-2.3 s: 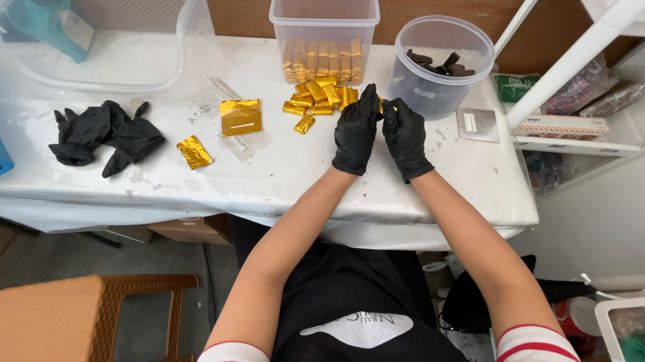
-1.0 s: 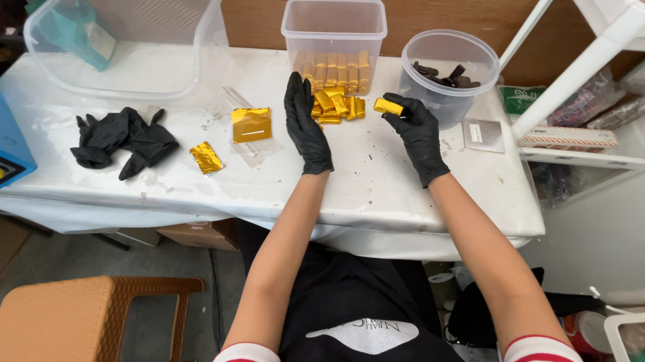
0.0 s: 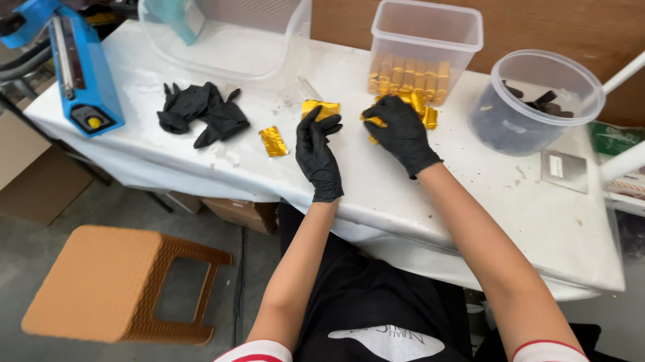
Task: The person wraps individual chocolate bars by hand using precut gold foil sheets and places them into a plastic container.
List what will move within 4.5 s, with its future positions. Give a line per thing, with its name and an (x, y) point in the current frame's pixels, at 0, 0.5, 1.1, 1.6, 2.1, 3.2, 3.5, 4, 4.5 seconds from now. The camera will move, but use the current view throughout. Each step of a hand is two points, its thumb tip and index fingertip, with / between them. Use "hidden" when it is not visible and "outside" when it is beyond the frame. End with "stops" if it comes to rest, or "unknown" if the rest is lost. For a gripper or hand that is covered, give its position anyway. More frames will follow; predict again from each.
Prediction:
stack of gold foil sheets: (321, 110) (317, 117) (324, 102) (345, 104) (352, 110) (354, 108) (353, 110) (354, 107) (353, 105)
left hand: (313, 122)/(319, 106) (323, 122)/(295, 116) (360, 145)/(322, 121) (361, 138)/(315, 82) (366, 123)/(335, 90) (354, 130)/(338, 91) (357, 128)/(338, 90) (360, 126)/(337, 90) (361, 124)/(338, 90)
right hand: (365, 123)/(366, 114) (323, 110)/(332, 102) (339, 85)/(339, 78) (363, 103)/(365, 96) (365, 112)/(366, 94) (366, 106)/(368, 92) (370, 107)/(367, 95) (365, 107)/(366, 89) (372, 108)/(361, 94)

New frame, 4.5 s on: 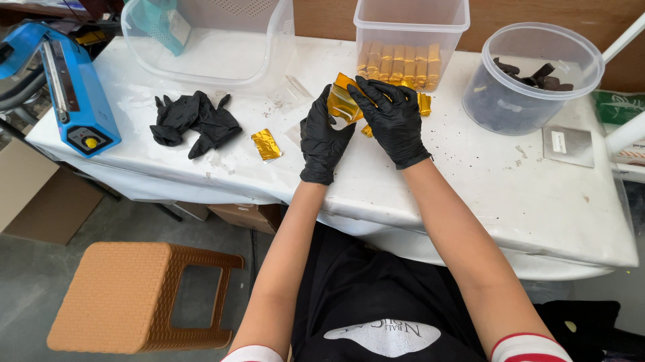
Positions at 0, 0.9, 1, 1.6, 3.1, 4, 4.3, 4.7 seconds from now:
stack of gold foil sheets: (344, 102) (343, 117) (343, 117) (336, 110) (317, 117) stops
gold foil sheet: hidden hidden hidden hidden (340, 136) (323, 148) stops
gold foil sheet with silver back: hidden hidden hidden (401, 71) (337, 113) (387, 89) (404, 76) (442, 128)
left hand: (355, 120)/(328, 87) (359, 114)/(336, 80) (358, 115)/(340, 81) (355, 114)/(324, 91) (340, 119)/(329, 112) (314, 136)/(299, 124) (323, 117)/(284, 96) (433, 117)/(431, 115)
right hand: (363, 103)/(351, 90) (349, 110)/(355, 100) (351, 111)/(352, 103) (429, 77)/(429, 71) (337, 120)/(346, 102) (398, 77)/(409, 79) (416, 73)/(429, 66) (453, 140)/(455, 114)

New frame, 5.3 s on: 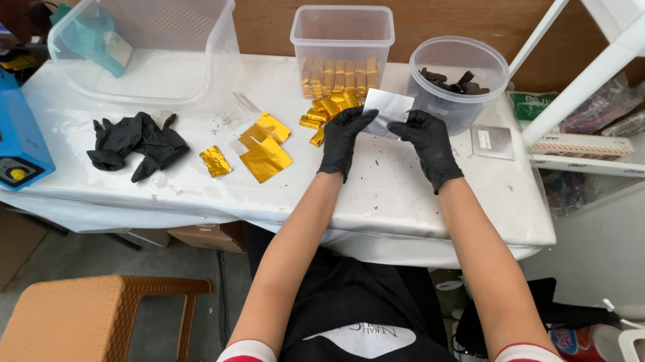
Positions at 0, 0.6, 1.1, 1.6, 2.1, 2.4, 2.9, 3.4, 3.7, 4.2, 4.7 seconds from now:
gold foil sheet with silver back: (386, 112) (389, 116) (389, 120) (383, 130) (385, 125) (381, 129) (388, 140) (385, 124) (385, 132) (379, 131) (381, 121)
dark chocolate bar: hidden hidden hidden hidden hidden hidden hidden (428, 70) (391, 120) (389, 124) (383, 121)
left hand: (379, 115)/(368, 107) (401, 117)/(385, 100) (393, 117)/(386, 101) (389, 125)/(381, 114) (396, 124)/(380, 119) (394, 129)/(381, 121) (395, 141)/(391, 129) (381, 112)/(379, 119) (383, 114)/(376, 129) (383, 104)/(370, 129) (404, 118)/(379, 131)
right hand: (392, 124)/(404, 118) (394, 124)/(403, 124) (389, 135)/(400, 134) (448, 54)/(453, 44) (429, 98)/(434, 90) (446, 102)/(453, 94) (454, 99)/(463, 81) (432, 72)/(434, 57) (393, 131)/(403, 109) (389, 131)/(397, 111) (396, 130)/(416, 89)

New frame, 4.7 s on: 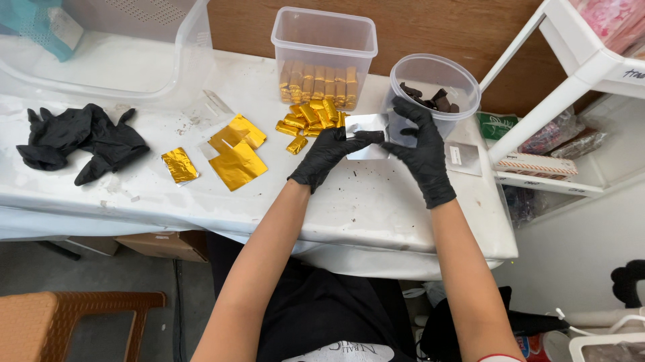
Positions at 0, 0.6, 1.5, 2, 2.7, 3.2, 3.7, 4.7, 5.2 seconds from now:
gold foil sheet with silver back: (366, 136) (369, 144) (367, 151) (367, 152) (366, 144) (365, 147) (365, 145) (367, 144) (369, 143)
dark chocolate bar: (370, 137) (369, 143) (368, 146) (366, 146) (364, 146) (364, 148) (365, 147) hidden hidden
left hand: (391, 135)/(365, 147) (376, 140)/(361, 146) (371, 140)/(359, 148) (369, 144)/(366, 136) (361, 142)/(361, 130) (366, 135)/(361, 135) (369, 143)/(364, 131) (365, 147)/(364, 129) (375, 153)/(376, 139)
right hand: (379, 145)/(400, 105) (377, 147)/(380, 138) (377, 140)/(383, 134) (378, 142)/(381, 134) (382, 146)/(380, 137) (375, 148)/(373, 140) (390, 135)/(382, 119) (376, 147)/(379, 134) (382, 145)/(384, 132)

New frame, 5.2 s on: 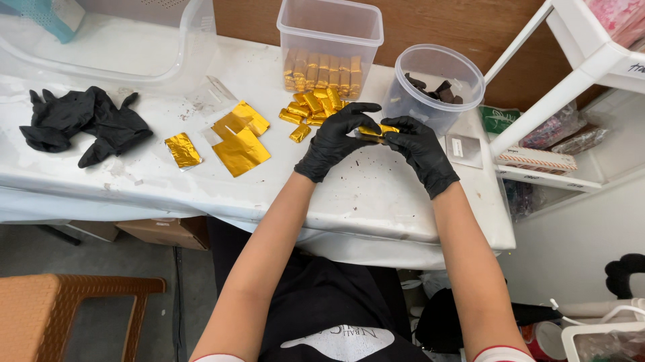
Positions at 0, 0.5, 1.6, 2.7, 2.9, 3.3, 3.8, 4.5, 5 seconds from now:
left hand: (381, 142)/(382, 128) (374, 126)/(370, 115) (369, 122)/(363, 113) (375, 124)/(368, 115) (374, 125)/(367, 115) (369, 124)/(362, 113) (371, 127)/(364, 117) stops
right hand: (387, 134)/(389, 121) (385, 131)/(389, 117) (381, 126)/(386, 127) (374, 131)/(380, 124) (374, 128)/(380, 121) (394, 115)/(390, 115) (385, 120)/(380, 129) (384, 123)/(383, 128) (397, 119)/(390, 124)

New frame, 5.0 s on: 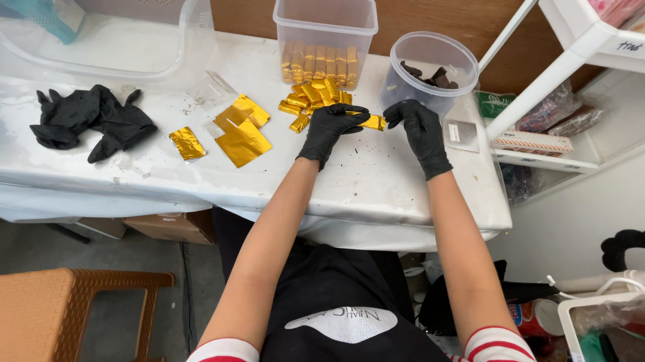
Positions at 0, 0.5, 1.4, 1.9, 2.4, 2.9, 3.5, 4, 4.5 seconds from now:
right hand: (396, 105)/(389, 110) (383, 119)/(381, 128) (396, 103)/(399, 103) (381, 118)/(380, 127) (379, 117)/(379, 130) (380, 114)/(376, 124) (380, 116)/(378, 131) (385, 114)/(380, 123) (391, 111)/(387, 118)

